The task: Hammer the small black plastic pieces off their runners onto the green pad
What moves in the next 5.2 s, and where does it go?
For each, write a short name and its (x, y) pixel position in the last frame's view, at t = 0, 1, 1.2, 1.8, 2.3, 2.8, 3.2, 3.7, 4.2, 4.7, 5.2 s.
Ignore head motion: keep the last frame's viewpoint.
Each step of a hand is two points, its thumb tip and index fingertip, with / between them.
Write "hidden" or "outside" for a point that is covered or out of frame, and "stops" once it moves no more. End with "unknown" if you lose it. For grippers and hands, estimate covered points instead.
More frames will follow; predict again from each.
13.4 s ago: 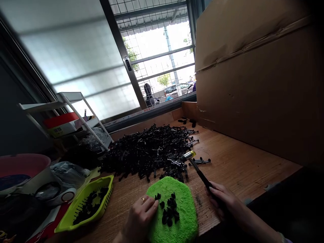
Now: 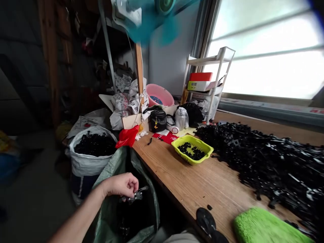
black plastic runner: hidden hidden hidden hidden (275, 190) (247, 194) (253, 199) (262, 201) (254, 197) (254, 193) outside
left hand: (137, 196)/(138, 193) (258, 206)/(255, 208) outside (313, 229)/(315, 229) (293, 176)/(286, 178) (241, 177)/(238, 179) (291, 225)/(298, 233) (272, 207)/(273, 207) (247, 196)/(257, 203) (264, 187)/(263, 190) outside

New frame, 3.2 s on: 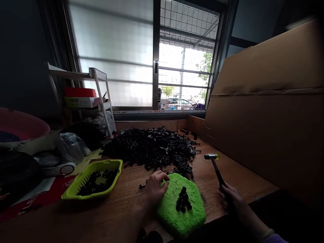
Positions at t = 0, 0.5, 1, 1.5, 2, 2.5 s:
black plastic runner: (153, 184) (157, 179) (154, 179) (153, 178) (177, 181) (177, 187)
left hand: (167, 182)/(170, 182) (161, 178)/(161, 177) (152, 183)/(157, 181) (154, 169)/(155, 170) (181, 180)/(179, 178) (182, 186)/(180, 183)

